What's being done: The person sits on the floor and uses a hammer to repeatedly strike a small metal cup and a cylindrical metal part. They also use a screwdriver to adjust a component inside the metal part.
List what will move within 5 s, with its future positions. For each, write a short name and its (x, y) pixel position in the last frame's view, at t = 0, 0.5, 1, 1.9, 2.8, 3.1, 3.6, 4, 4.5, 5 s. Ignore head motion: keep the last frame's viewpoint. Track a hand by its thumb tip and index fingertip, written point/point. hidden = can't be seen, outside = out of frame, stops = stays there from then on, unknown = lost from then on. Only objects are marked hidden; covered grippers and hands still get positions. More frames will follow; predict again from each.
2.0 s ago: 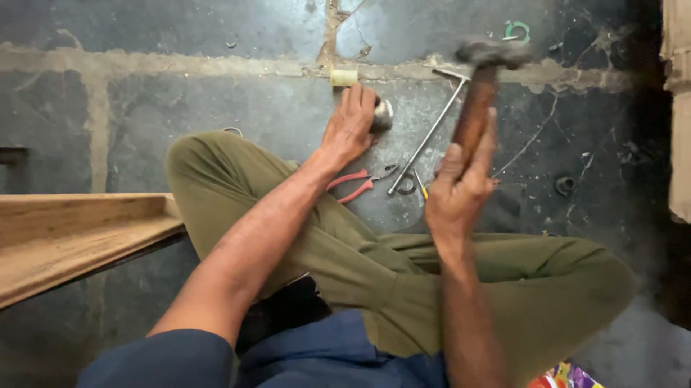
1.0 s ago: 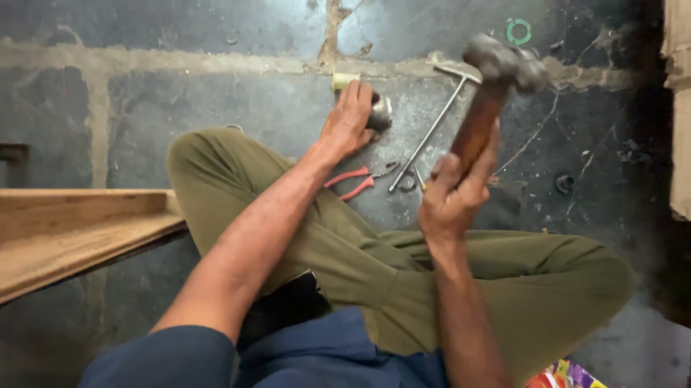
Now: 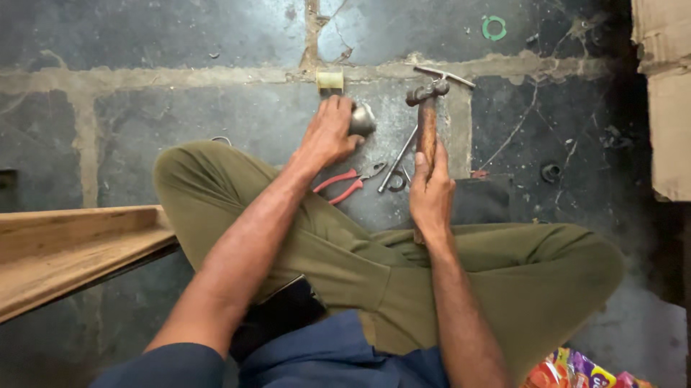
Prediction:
ball-peen hammer with wooden handle: (428, 138) (399, 143) (394, 146) (474, 124) (413, 131) (465, 130) (466, 128) (462, 110) (469, 130) (480, 144)
small cylindrical metal cup: (360, 120) (363, 116) (359, 116) (359, 123) (359, 124) (362, 124) (363, 123) (364, 124) (366, 122) (374, 127)
left hand: (359, 139)/(351, 104) (359, 140)/(356, 100) (358, 141)/(355, 98) (357, 144)/(350, 110) (363, 144)/(351, 107) (365, 147)/(356, 112) (366, 146)/(356, 109) (361, 145)/(357, 110) (373, 145)/(370, 104) (381, 151)/(374, 107)
right hand: (421, 155)/(438, 136) (412, 152)/(434, 129) (403, 152)/(424, 130) (436, 161)/(472, 138) (408, 147)/(434, 118) (439, 169)/(478, 137) (439, 163)/(477, 134) (444, 156)/(477, 127) (461, 146)/(467, 137) (465, 155)/(466, 152)

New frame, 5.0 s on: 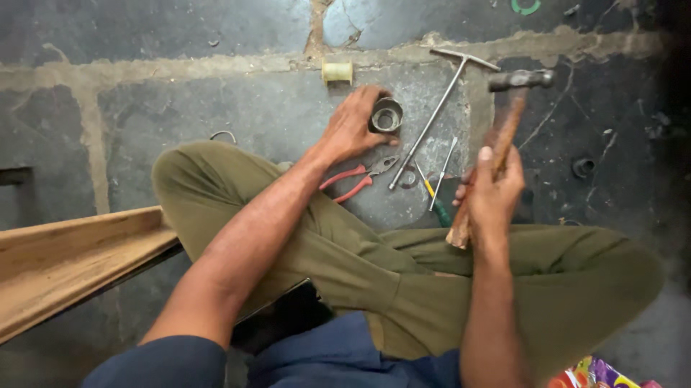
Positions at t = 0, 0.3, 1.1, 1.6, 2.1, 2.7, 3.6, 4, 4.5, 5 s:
ball-peen hammer with wooden handle: (503, 136) (467, 142) (455, 134) (429, 143) (429, 142) (473, 125) (425, 147) (467, 132) (440, 147) (429, 148)
right hand: (486, 148)/(487, 144) (454, 151)/(453, 151) (446, 150)/(454, 135) (424, 161)/(445, 130) (423, 161)/(445, 129) (455, 141)/(462, 137) (418, 165)/(440, 134) (448, 158)/(482, 128) (419, 162)/(455, 126) (415, 167)/(446, 134)

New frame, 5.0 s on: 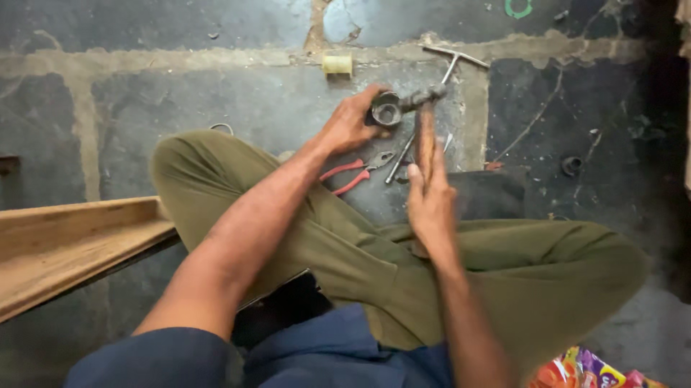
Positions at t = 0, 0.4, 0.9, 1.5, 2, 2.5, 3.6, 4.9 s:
ball-peen hammer with wooden handle: (425, 144) (472, 128) (495, 132) (421, 146) (421, 146) (441, 136) (427, 144) (497, 120)
right hand: (412, 163)/(442, 132) (447, 155)/(487, 126) (470, 155)/(511, 134) (412, 164)/(440, 129) (410, 165)/(440, 129) (436, 151)/(467, 118) (429, 157)/(459, 118) (462, 165)/(513, 134)

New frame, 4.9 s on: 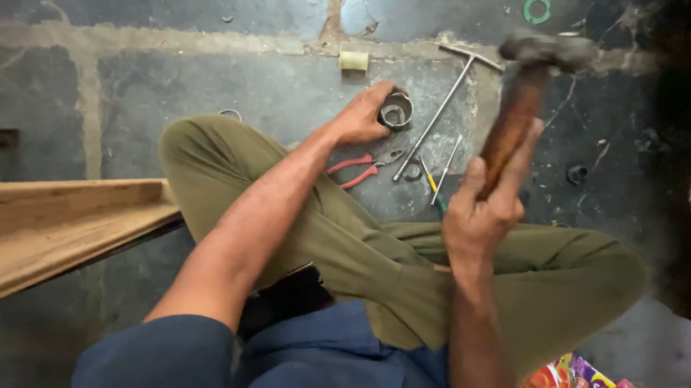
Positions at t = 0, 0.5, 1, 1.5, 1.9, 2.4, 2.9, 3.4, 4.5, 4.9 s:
ball-peen hammer with wooden handle: (513, 125) (457, 135) (450, 136) (443, 135) (431, 137) (418, 140) (417, 138) (431, 137) (418, 139) (523, 125)
left hand: (391, 129)/(401, 96) (403, 133)/(391, 89) (397, 124)/(401, 88) (393, 121)/(402, 83) (389, 124)/(401, 87) (384, 120)/(402, 87) (393, 122)/(397, 82) (391, 115)/(388, 81) (390, 114)/(399, 85) (391, 118)/(392, 60)
right hand: (474, 168)/(528, 140) (443, 157)/(479, 125) (434, 161)/(467, 129) (430, 155)/(467, 120) (421, 151)/(449, 118) (411, 164)/(441, 129) (410, 161)/(439, 126) (413, 163)/(435, 123) (413, 163)/(435, 125) (476, 159)/(544, 136)

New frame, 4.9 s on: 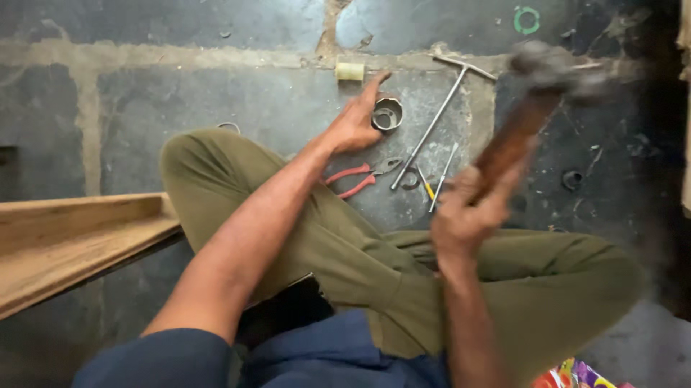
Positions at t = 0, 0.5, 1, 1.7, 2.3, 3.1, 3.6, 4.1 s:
ball-peen hammer with wooden handle: (516, 136) (499, 140) (455, 134) (478, 140) (411, 143) (457, 135) (456, 129) (440, 140)
left hand: (388, 128)/(387, 71) (388, 129)/(380, 95) (389, 127)/(387, 99) (391, 128)/(394, 101) (386, 132)/(396, 101) (394, 133)/(395, 104) (395, 135)/(399, 105) (397, 138)/(393, 95)
right hand: (472, 169)/(537, 147) (461, 170)/(509, 144) (433, 170)/(474, 138) (448, 165)/(499, 139) (406, 171)/(430, 133) (441, 166)/(482, 132) (442, 162)/(478, 125) (429, 165)/(458, 132)

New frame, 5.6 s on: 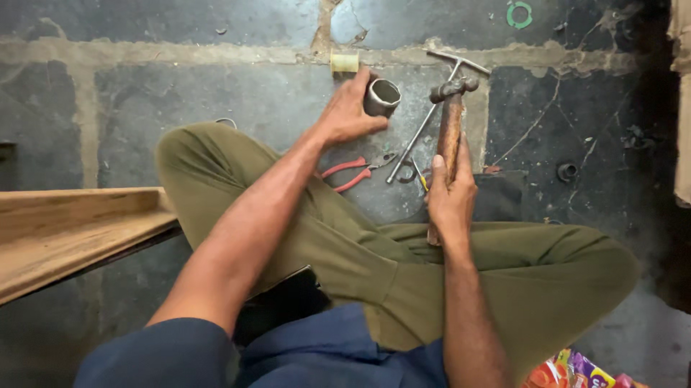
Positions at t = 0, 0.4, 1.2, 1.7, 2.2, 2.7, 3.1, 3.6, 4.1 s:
ball-peen hammer with wooden handle: (449, 136) (428, 139) (478, 122) (416, 133) (449, 130) (440, 137) (437, 140) (437, 143) (424, 145)
small cylindrical metal cup: (381, 98) (375, 104) (373, 99) (368, 102) (377, 110) (384, 113) (385, 111) (379, 110) (376, 107)
left hand: (385, 124)/(376, 83) (374, 121)/(374, 81) (376, 122)/(371, 84) (369, 122)/(365, 82) (384, 134)/(382, 88) (393, 138)/(391, 81) (395, 134)/(379, 91) (388, 134)/(374, 92) (383, 131)/(373, 87)
right hand: (436, 158)/(460, 136) (417, 161)/(443, 138) (456, 144)/(482, 124) (410, 156)/(427, 137) (429, 152)/(441, 149) (424, 158)/(443, 142) (426, 161)/(455, 135) (427, 163)/(459, 133) (417, 160)/(447, 131)

